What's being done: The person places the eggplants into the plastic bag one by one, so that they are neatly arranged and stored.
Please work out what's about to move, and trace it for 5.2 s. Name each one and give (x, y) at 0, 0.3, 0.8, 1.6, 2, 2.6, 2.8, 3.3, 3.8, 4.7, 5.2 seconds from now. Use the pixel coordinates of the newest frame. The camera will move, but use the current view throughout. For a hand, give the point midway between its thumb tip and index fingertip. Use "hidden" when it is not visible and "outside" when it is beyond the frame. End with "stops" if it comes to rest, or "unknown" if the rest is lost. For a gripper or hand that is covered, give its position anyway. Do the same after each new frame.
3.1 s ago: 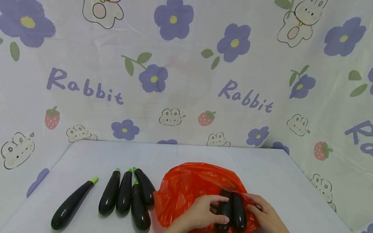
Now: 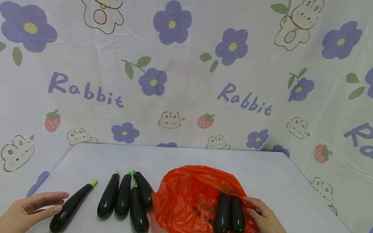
left hand: (81, 191) (78, 191) (80, 191) (84, 194) (84, 195) (83, 194) (84, 196) (84, 200) (84, 200) (86, 204) (85, 204)

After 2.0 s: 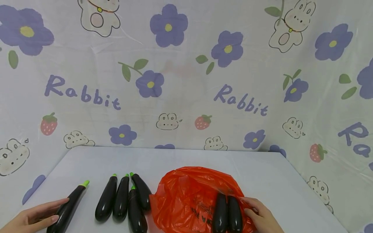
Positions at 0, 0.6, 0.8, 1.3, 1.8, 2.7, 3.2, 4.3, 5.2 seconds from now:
left hand: (81, 198) (80, 198) (81, 200) (81, 203) (81, 204) (83, 207) (82, 208) (83, 203) (85, 197)

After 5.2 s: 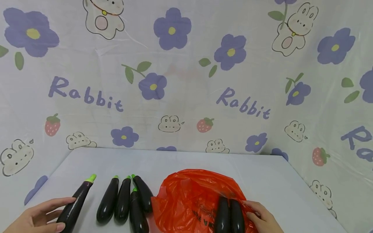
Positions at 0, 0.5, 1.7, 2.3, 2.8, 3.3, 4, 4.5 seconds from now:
dark purple eggplant: (74, 206) (78, 207) (85, 209) (87, 209) (91, 211) (99, 213) (106, 212) (118, 215)
left hand: (86, 199) (87, 201) (91, 205) (90, 207) (94, 209) (101, 211) (109, 207) (119, 209)

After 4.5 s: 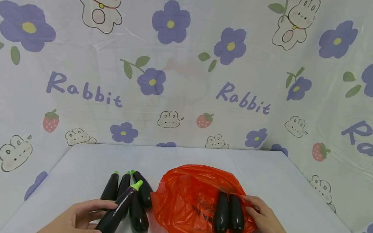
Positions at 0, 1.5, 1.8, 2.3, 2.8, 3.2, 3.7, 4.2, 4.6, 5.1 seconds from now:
dark purple eggplant: (117, 210) (168, 210) (181, 212) (192, 211) (205, 209) (209, 209) stops
left hand: (118, 204) (169, 203) (183, 205) (198, 201) (211, 200) (215, 200) (217, 202) stops

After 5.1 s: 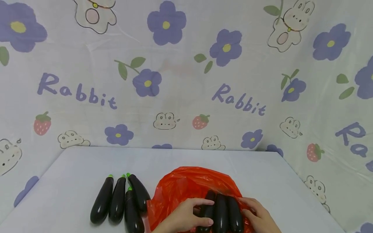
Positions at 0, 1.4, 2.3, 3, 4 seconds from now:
left hand: (214, 203) (214, 203) (215, 200) (217, 197) (134, 184)

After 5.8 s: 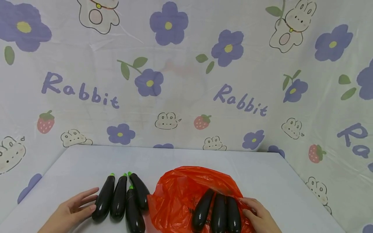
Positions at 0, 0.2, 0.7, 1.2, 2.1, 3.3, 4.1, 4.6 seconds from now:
dark purple eggplant: (104, 197) (105, 198) (103, 198) (102, 198) (102, 199) (100, 196) (97, 191) (97, 190)

